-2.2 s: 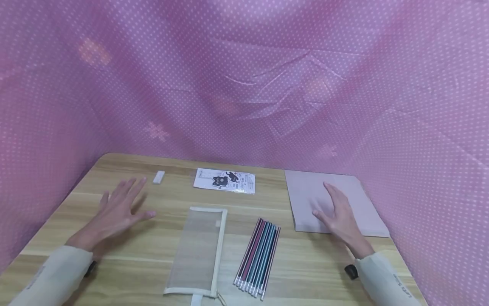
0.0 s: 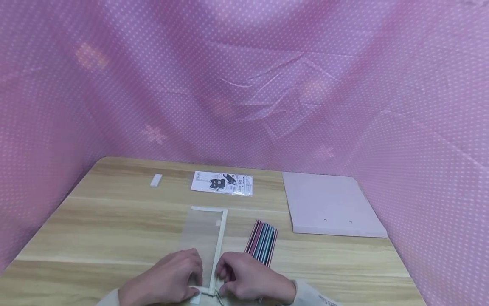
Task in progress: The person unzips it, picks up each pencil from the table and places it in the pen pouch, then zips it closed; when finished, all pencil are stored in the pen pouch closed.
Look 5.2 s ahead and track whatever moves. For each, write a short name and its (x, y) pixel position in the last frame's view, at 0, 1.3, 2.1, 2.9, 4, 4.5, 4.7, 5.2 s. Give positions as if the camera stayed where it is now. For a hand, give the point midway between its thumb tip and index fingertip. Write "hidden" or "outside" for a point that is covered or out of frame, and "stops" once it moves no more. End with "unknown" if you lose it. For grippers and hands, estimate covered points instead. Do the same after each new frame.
translucent mesh zipper pen pouch: (200, 247) (209, 222) (223, 211) (226, 211) stops
left hand: (197, 289) (204, 249) (217, 225) (225, 226) (222, 223) stops
right hand: (216, 282) (223, 241) (232, 216) (231, 219) (235, 214) (238, 208) (241, 205) (243, 203)

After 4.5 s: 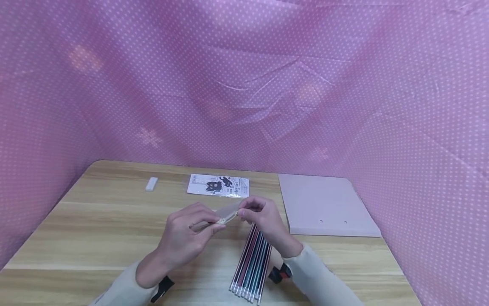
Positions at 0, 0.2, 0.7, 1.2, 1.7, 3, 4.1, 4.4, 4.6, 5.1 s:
translucent mesh zipper pen pouch: (225, 212) (225, 212) (225, 213) (226, 215) (228, 218) (225, 217) (220, 233) (221, 234) (220, 234) (223, 226)
left hand: (219, 225) (219, 225) (220, 225) (222, 232) (225, 237) (231, 242) (226, 216) (223, 217) (220, 217) (207, 210)
right hand: (236, 210) (238, 207) (240, 205) (244, 203) (249, 200) (237, 199) (226, 216) (224, 218) (225, 217) (233, 211)

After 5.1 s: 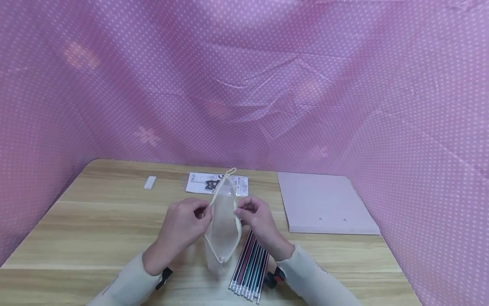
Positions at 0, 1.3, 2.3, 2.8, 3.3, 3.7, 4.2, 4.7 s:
translucent mesh zipper pen pouch: (222, 225) (211, 232) (200, 236) stops
red striped pencil: (241, 256) (241, 256) (241, 256) (241, 256) (242, 256) (242, 254) (241, 253) (238, 229)
right hand: (233, 210) (233, 221) (233, 223) (237, 237) (240, 246) (241, 247) (238, 246) (234, 232)

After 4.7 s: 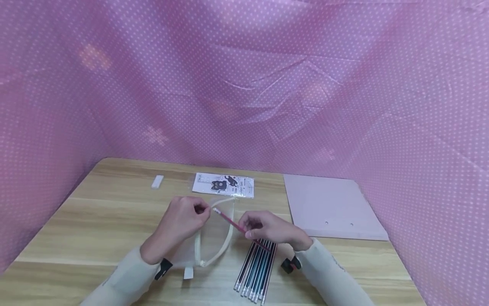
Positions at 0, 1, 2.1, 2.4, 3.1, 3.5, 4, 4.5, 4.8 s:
left hand: (207, 211) (215, 217) stops
right hand: (239, 233) (227, 226) (223, 226) (225, 222) (255, 210) (245, 239) (246, 250) stops

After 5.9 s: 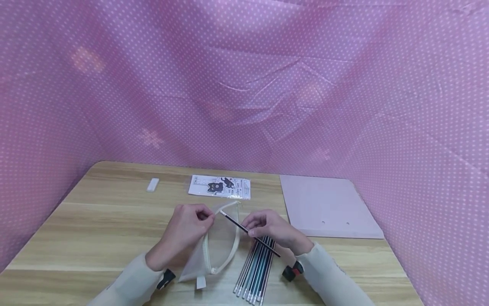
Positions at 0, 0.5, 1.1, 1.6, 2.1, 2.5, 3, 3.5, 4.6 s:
dark striped pencil: (250, 233) (240, 241) (231, 240) (228, 241) (224, 241) hidden hidden hidden hidden
left hand: (211, 218) (213, 220) (218, 226) (219, 225) (216, 223) (215, 221) (211, 219) stops
right hand: (242, 231) (232, 231) (226, 228) (223, 229) (222, 231) (221, 229) (230, 223) (247, 216) (243, 248)

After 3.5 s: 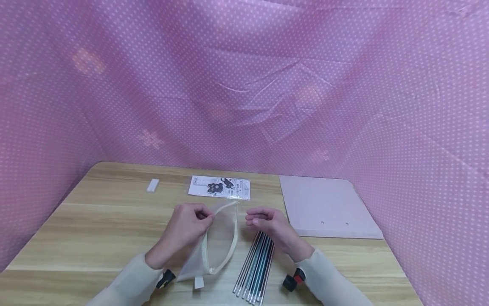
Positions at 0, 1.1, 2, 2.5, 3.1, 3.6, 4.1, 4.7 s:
red striped pencil: (246, 260) (246, 260) (246, 260) (249, 262) (250, 259) (253, 256) (254, 241) (251, 240)
right hand: (247, 217) (243, 248) (246, 254) (247, 256) (246, 256) (246, 257) (249, 241) (243, 238)

